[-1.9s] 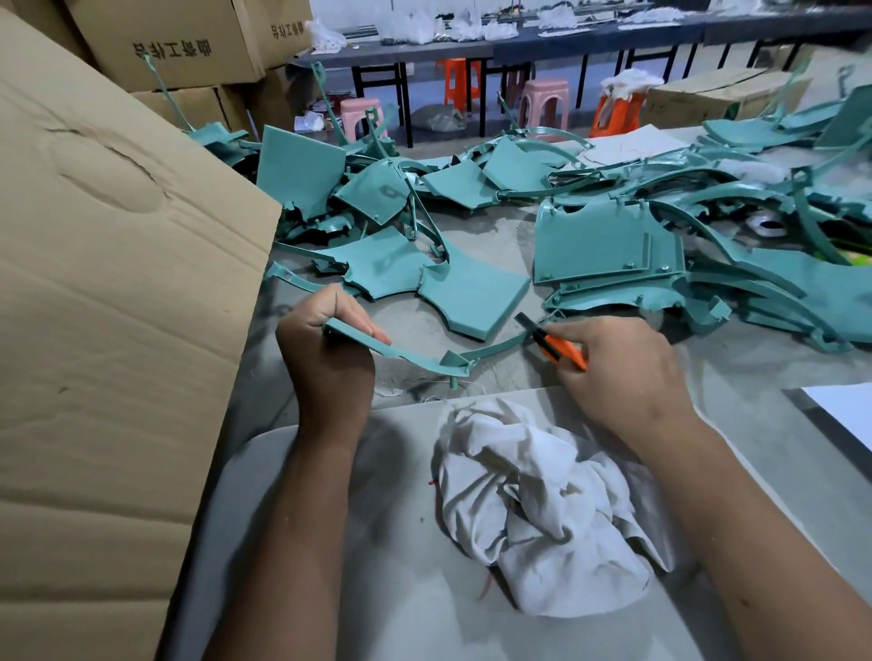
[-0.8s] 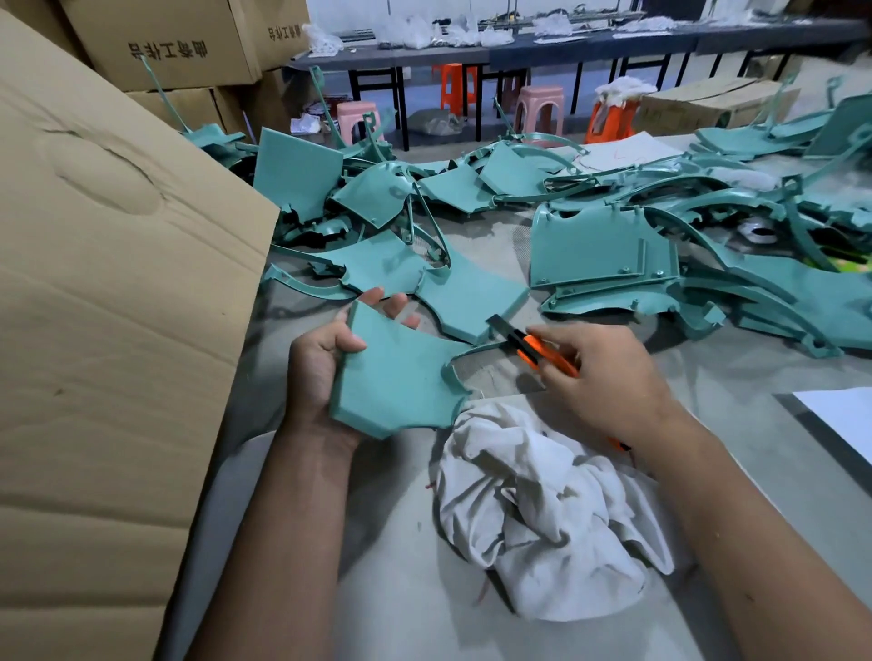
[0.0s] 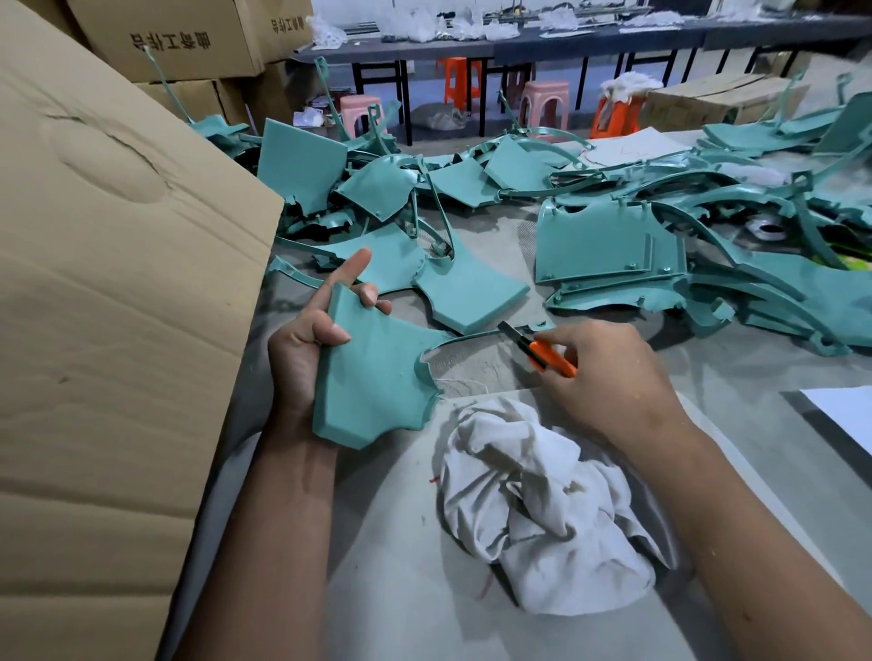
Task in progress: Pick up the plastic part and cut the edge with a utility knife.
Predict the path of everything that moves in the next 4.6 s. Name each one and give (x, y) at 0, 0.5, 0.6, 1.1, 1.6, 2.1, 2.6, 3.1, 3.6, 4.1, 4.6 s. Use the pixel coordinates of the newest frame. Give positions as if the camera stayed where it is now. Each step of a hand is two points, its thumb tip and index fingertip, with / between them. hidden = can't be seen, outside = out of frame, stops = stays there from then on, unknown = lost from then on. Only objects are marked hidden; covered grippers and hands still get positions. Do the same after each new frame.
teal plastic part with curved arm: (375, 371) (384, 370) (399, 364) (396, 276) (433, 337) (441, 316) (440, 312) (411, 320) (435, 320) (427, 321) (417, 330)
orange utility knife: (552, 358) (551, 379) (553, 371) (588, 297) (501, 347) (570, 300) (558, 306) (621, 313) (580, 311) (495, 339) (545, 303)
left hand: (351, 334)/(382, 260) (356, 334)/(381, 260) (371, 328)/(386, 259) (382, 303)/(368, 268) (422, 353)/(427, 296) (410, 345)/(419, 298) (401, 350)/(415, 301) (368, 354)/(402, 295) (394, 361)/(424, 291) (397, 359)/(419, 288) (418, 349)/(392, 295)
right hand: (544, 356)/(534, 333) (539, 368)/(514, 346) (544, 362)/(516, 340) (593, 292)/(594, 258) (499, 348)/(493, 346) (568, 300)/(568, 293) (558, 307)/(556, 294) (637, 329)/(628, 325) (602, 338)/(593, 314) (509, 355)/(480, 319) (560, 316)/(540, 283)

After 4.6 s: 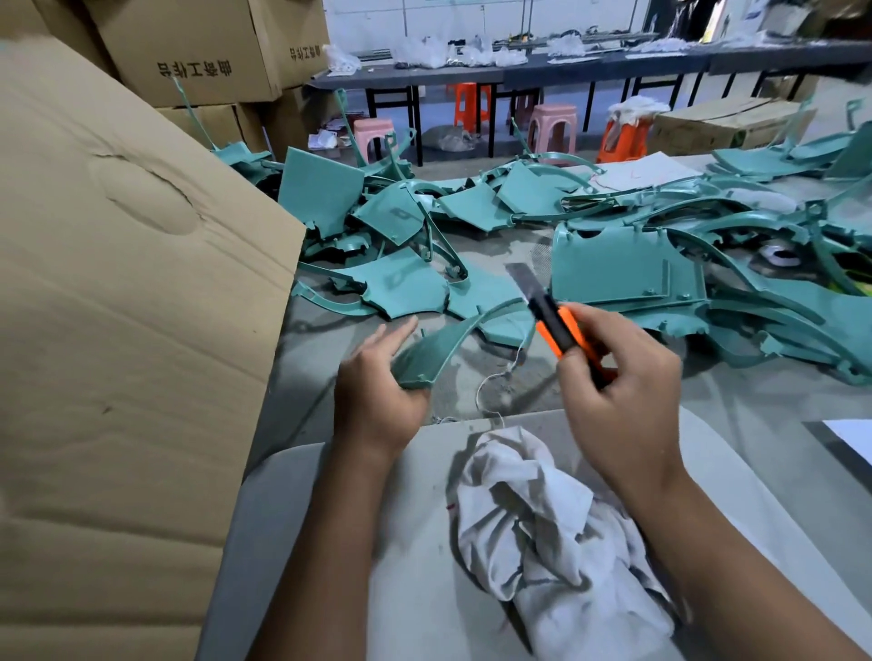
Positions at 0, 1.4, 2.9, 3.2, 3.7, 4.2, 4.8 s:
teal plastic part with curved arm: (433, 354) hidden (483, 258) stops
teal plastic part with curved arm: (612, 263) (481, 316) (443, 300) (476, 311) (522, 315) (474, 308) (488, 319)
orange utility knife: (561, 331) (600, 332) (601, 337) (638, 325) (623, 357) (607, 326) (546, 346)
left hand: (434, 373)/(408, 319) (452, 356)/(444, 323) (436, 334)/(425, 304) (443, 350)/(446, 311) (459, 328)/(473, 315) (443, 330)/(441, 326) (468, 343)/(463, 363)
right hand: (577, 345)/(557, 312) (566, 320)/(560, 332) (574, 326)/(595, 363) (623, 310)/(639, 353) (579, 322)/(607, 345) (592, 316)/(596, 356) (535, 336)/(553, 366)

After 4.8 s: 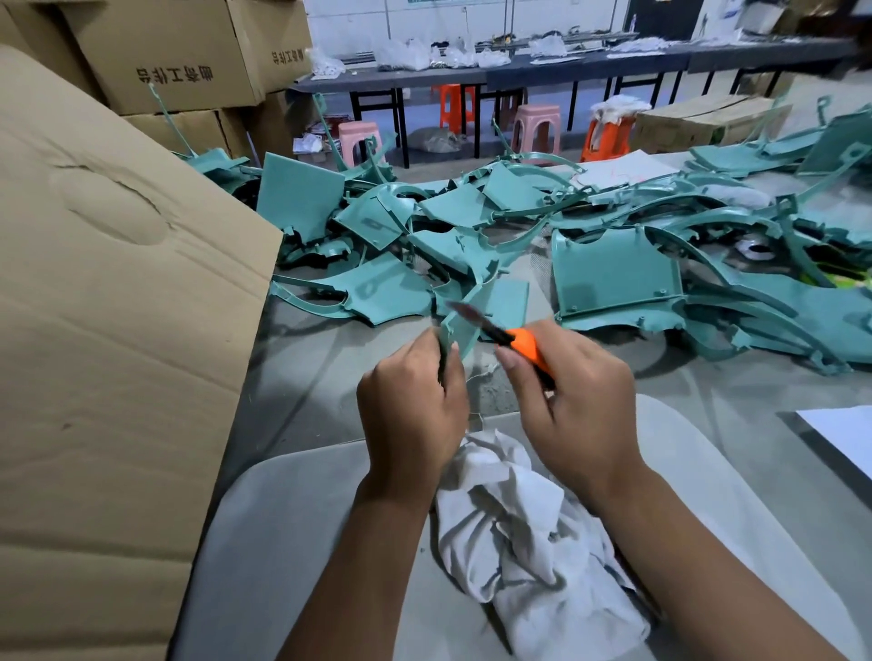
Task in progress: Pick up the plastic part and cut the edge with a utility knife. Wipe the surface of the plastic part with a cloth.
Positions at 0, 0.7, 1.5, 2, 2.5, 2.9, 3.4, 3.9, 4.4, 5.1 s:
teal plastic part with curved arm: (466, 320) (403, 305) (480, 345) hidden hidden hidden (460, 335) (499, 291) (440, 274) (480, 287)
orange utility knife: (522, 346) (630, 452) stops
white cloth: (538, 552) (538, 552) (518, 319) (518, 324) (517, 330) (483, 378) (535, 381) (537, 433) (551, 380) (561, 361)
left hand: (447, 346)/(442, 366) (387, 331)/(384, 345) (467, 351)/(468, 339) unknown
right hand: (510, 337)/(530, 366) (509, 519)/(459, 453) (532, 344)/(518, 289) unknown

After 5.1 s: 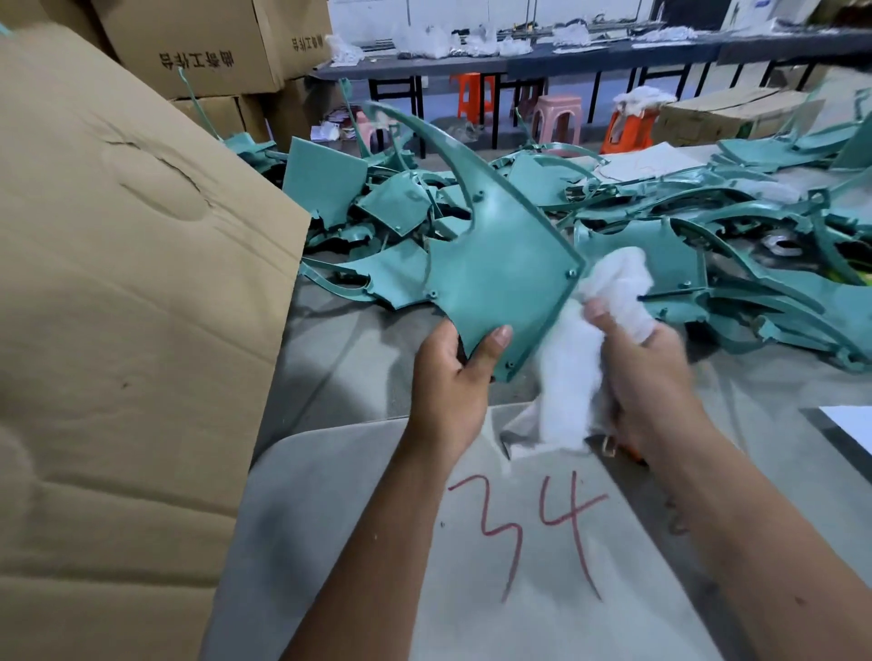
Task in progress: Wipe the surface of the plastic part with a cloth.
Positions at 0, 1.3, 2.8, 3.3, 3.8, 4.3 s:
teal plastic part with curved arm: (504, 273) (526, 300) (440, 306) (527, 325) (550, 340) (454, 284)
white cloth: (583, 348) (603, 335) (687, 286) (707, 279) (670, 302) (741, 277)
left hand: (503, 328)/(493, 322) (506, 311)/(491, 297) (418, 328)/(425, 305) (465, 318)/(492, 353) (530, 346)/(541, 304) (454, 315)/(453, 310)
right hand: (584, 306)/(579, 329) (585, 292)/(575, 317) (689, 275)/(674, 281) (615, 282)/(606, 316) (615, 286)/(611, 273) (667, 298)/(682, 276)

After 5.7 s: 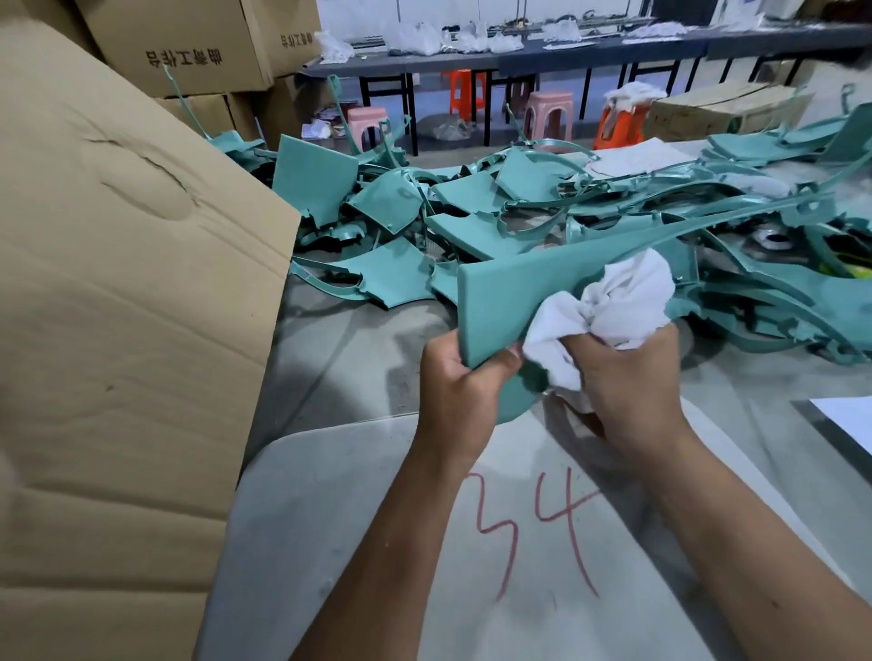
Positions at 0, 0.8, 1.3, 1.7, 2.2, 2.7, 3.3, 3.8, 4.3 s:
teal plastic part with curved arm: (515, 311) (477, 299) (523, 335) (484, 302) (481, 322) (479, 341) (379, 319) (366, 294) (354, 270)
white cloth: (602, 313) (599, 312) (630, 317) (638, 307) (596, 316) (549, 326) (463, 362) (606, 307) (626, 286)
left hand: (519, 350)/(532, 336) (478, 317)/(470, 311) (436, 369)/(439, 263) (490, 328)/(488, 323) unknown
right hand: (552, 326)/(583, 350) (573, 315)/(588, 331) (558, 341)/(597, 346) (583, 328)/(602, 310) unknown

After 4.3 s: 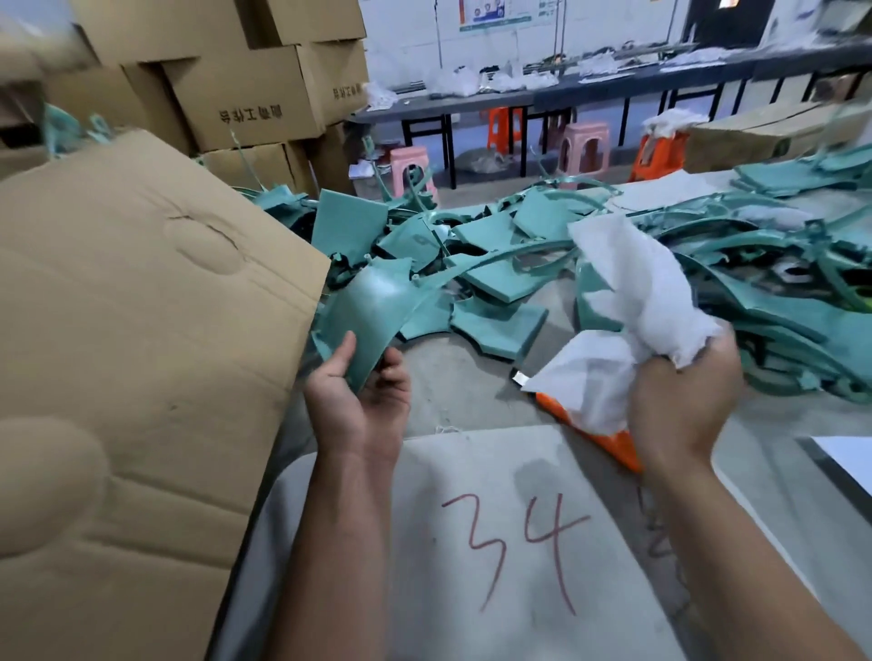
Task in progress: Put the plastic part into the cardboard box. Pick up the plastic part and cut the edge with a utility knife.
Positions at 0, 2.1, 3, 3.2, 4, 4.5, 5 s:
orange utility knife: (593, 427) hidden (582, 424) (595, 398) (619, 369) (627, 411) (600, 461)
white cloth: (629, 320) (502, 469) stops
teal plastic part with curved arm: (428, 313) (428, 313) (428, 313) (413, 310) (461, 232) (465, 241) (431, 303)
teal plastic part with curved arm: hidden hidden hidden hidden (415, 278) (335, 344) (335, 344)
left hand: (365, 333)/(379, 323) outside (399, 352)/(392, 314) (357, 328)/(369, 324) (401, 213)/(372, 209) (425, 271)/(432, 280) (437, 343)/(437, 332)
right hand: (666, 355)/(667, 326) outside (567, 453)/(558, 392) (576, 413)/(585, 368) (591, 382)/(619, 345) (597, 327)/(584, 353) (523, 389)/(524, 416)

